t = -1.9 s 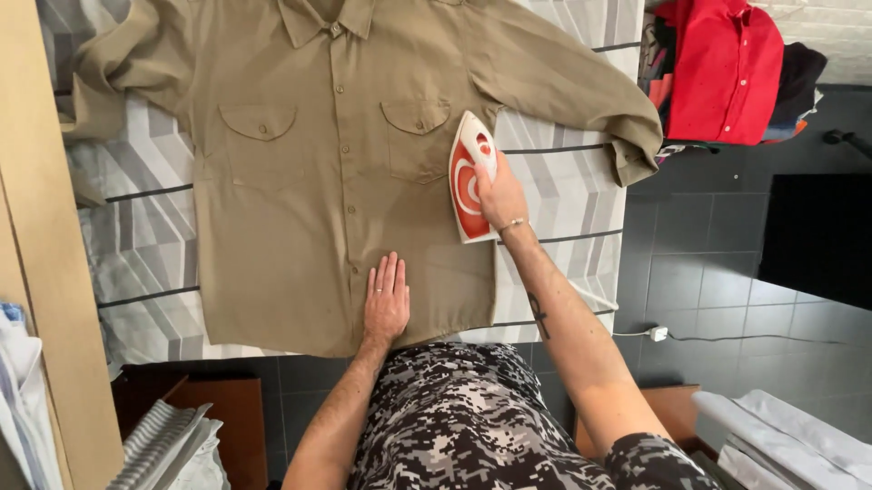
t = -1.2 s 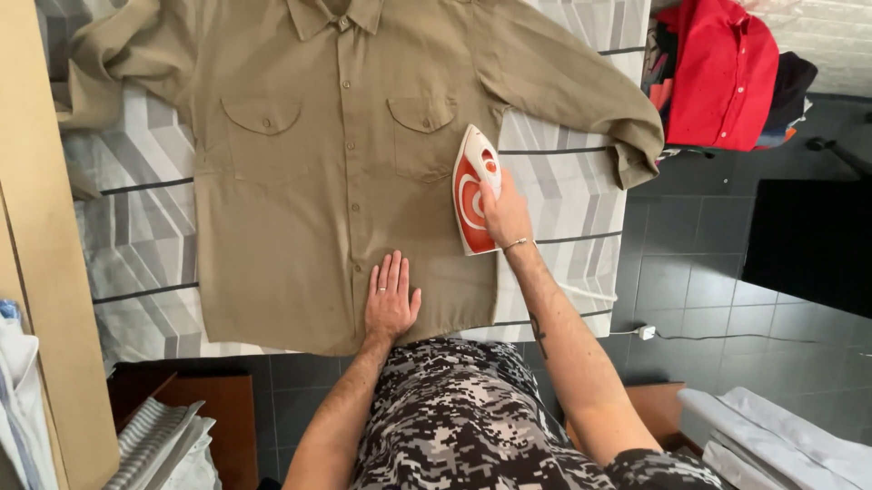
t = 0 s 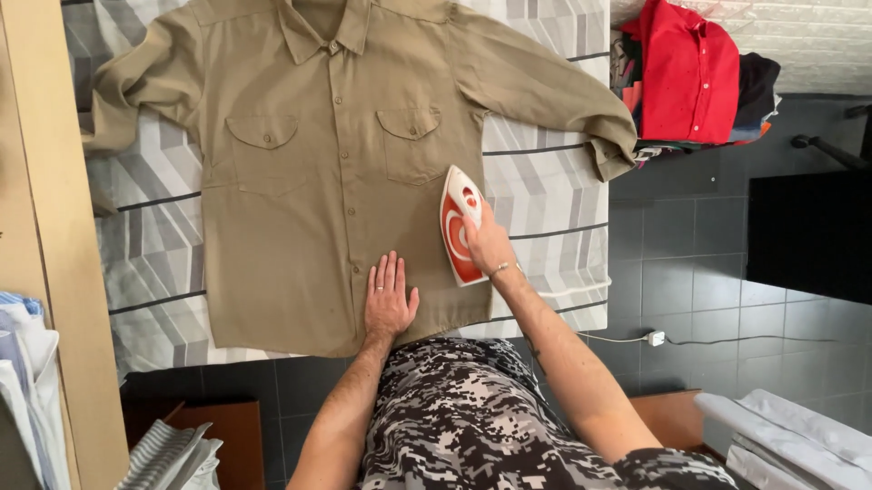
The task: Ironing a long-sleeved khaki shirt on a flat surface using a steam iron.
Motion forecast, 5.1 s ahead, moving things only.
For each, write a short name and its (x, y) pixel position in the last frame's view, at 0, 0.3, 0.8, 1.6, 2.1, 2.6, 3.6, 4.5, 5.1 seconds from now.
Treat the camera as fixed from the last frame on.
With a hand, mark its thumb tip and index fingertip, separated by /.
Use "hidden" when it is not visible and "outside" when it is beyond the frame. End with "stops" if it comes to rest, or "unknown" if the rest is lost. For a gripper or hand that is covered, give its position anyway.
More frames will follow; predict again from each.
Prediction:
orange and white steam iron: (462, 227) (470, 247) (445, 179) (433, 179) (419, 169) (415, 166) (433, 200) (503, 309) (525, 334)
left hand: (416, 289)/(402, 259) (413, 288)/(404, 261) (411, 287)/(402, 264) (411, 288)/(405, 264) (409, 286)/(402, 263) (407, 285)/(400, 261) (406, 284)/(401, 262) (459, 310)/(449, 283) (468, 338)/(457, 308)
right hand: (463, 216)/(477, 202) (465, 240)/(477, 219) (433, 180)/(435, 152) (422, 179)/(425, 152) (407, 166)/(412, 141) (404, 161)/(408, 138) (424, 193)/(431, 166) (494, 344)/(494, 294) (522, 384)/(512, 322)

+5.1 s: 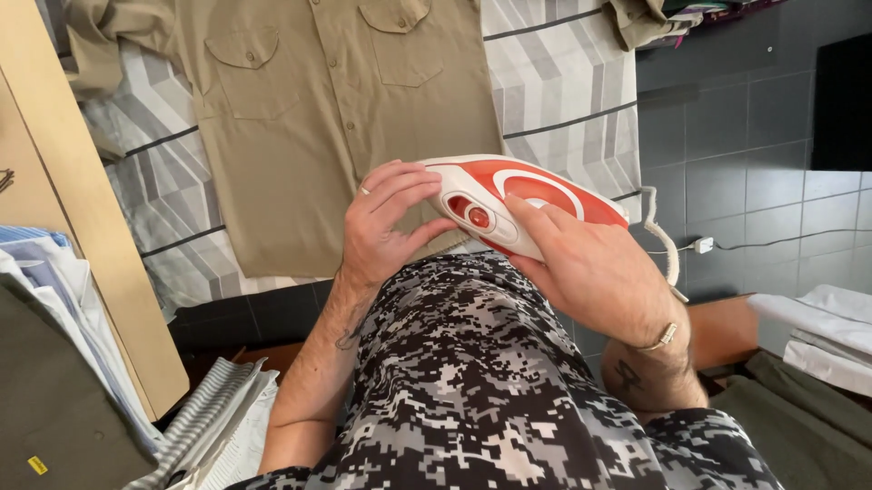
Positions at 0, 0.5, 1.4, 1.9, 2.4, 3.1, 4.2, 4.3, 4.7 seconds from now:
orange and white steam iron: (518, 207) (484, 210) (484, 205) (501, 206) (494, 205) stops
left hand: (458, 221)/(441, 188) (457, 231)/(431, 202) (457, 228)/(431, 197) (460, 228)/(433, 196) (470, 246)/(442, 219) (466, 239)/(443, 219) (460, 237)/(441, 219) stops
right hand: (519, 261)/(503, 196) (497, 256)/(502, 204) (517, 232)/(509, 200) (512, 225)/(504, 198) (530, 243)/(519, 208) (529, 242)/(520, 211) stops

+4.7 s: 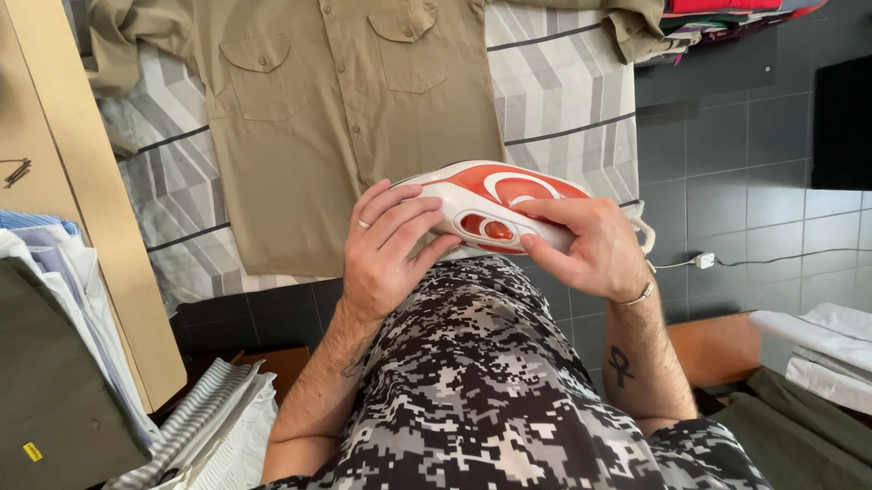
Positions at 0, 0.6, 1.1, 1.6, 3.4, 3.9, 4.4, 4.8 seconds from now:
orange and white steam iron: (493, 207) (494, 209) (490, 209) (486, 208) (536, 198) (600, 183) (498, 114) (461, 26)
left hand: (461, 230)/(443, 214) (463, 231)/(446, 215) (450, 218)/(435, 202) (379, 215)/(368, 201) unknown
right hand: (526, 238)/(517, 207) (524, 236)/(515, 207) (504, 233)/(500, 197) (500, 234)/(506, 188) (554, 226)/(565, 213) (600, 200)/(610, 201) (500, 109)/(514, 123) (449, 5)/outside

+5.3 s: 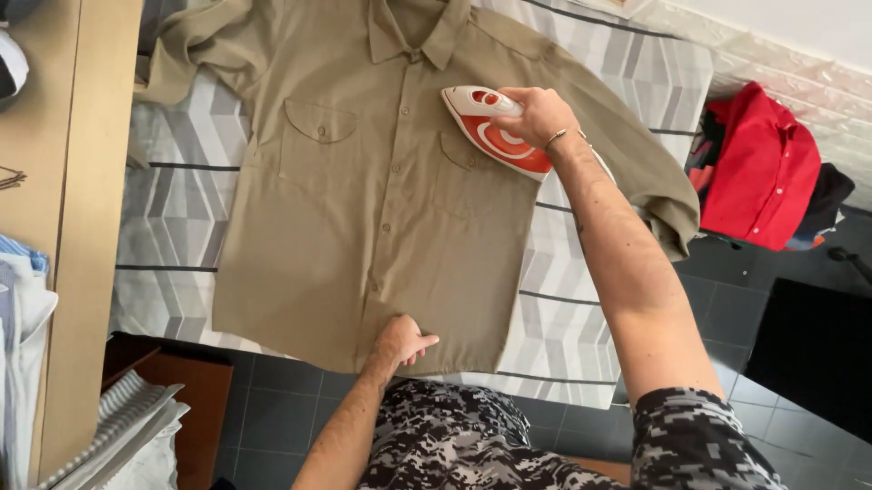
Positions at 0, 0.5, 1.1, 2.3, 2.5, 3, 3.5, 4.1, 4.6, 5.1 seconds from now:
orange and white steam iron: (499, 129) (491, 109) (489, 99) (495, 102) (505, 105) (494, 116) (505, 151) (509, 123) (510, 185) (500, 197)
right hand: (496, 120)/(493, 109) (487, 93)/(489, 74) (485, 85)/(492, 67) (497, 87)/(502, 78) (505, 83)/(517, 86) (500, 100)/(507, 98) (507, 135)/(527, 137) (513, 97)/(534, 103) (514, 165)/(535, 163) (506, 182)/(526, 177)

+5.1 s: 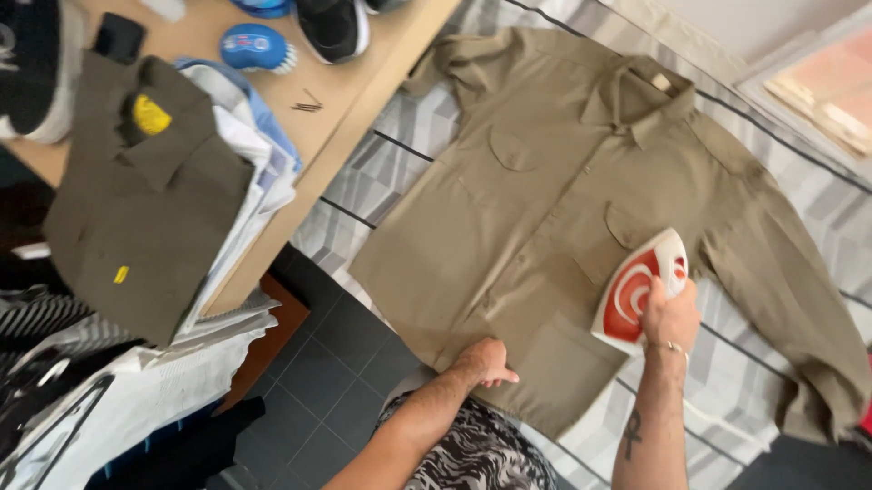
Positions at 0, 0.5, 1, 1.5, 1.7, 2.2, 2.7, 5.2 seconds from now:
orange and white steam iron: (642, 293) (613, 329) (606, 348) (555, 378) (551, 343) (560, 267) (560, 301) (559, 445)
left hand: (519, 380)/(496, 385) (516, 382)/(494, 386) (512, 382)/(497, 388) (457, 383)/(476, 366) (446, 381)/(473, 371) (446, 382)/(473, 370) (453, 390)/(470, 371) unknown
right hand: (655, 282)/(677, 286) (617, 327)/(642, 327) (609, 343)/(633, 345) (550, 378)/(574, 354) (547, 340)/(574, 323) (555, 257)/(573, 238) (558, 297)/(574, 272) (556, 444)/(581, 423)

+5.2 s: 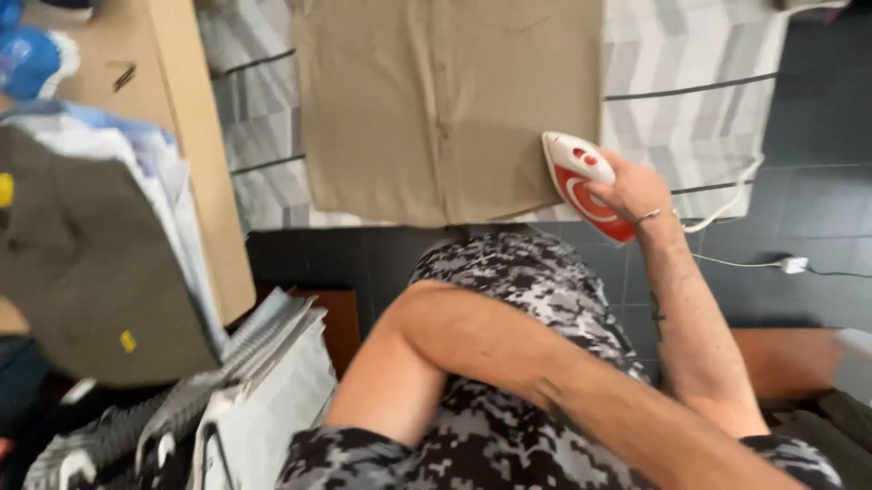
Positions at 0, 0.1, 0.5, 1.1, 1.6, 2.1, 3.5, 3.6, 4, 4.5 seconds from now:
orange and white steam iron: (590, 185) (605, 202) (697, 247) (695, 106) outside outside outside outside outside outside
right hand: (585, 185)/(595, 154) (599, 197)/(611, 166) (687, 227)/(720, 214) (699, 86)/(741, 52) outside outside outside outside outside outside

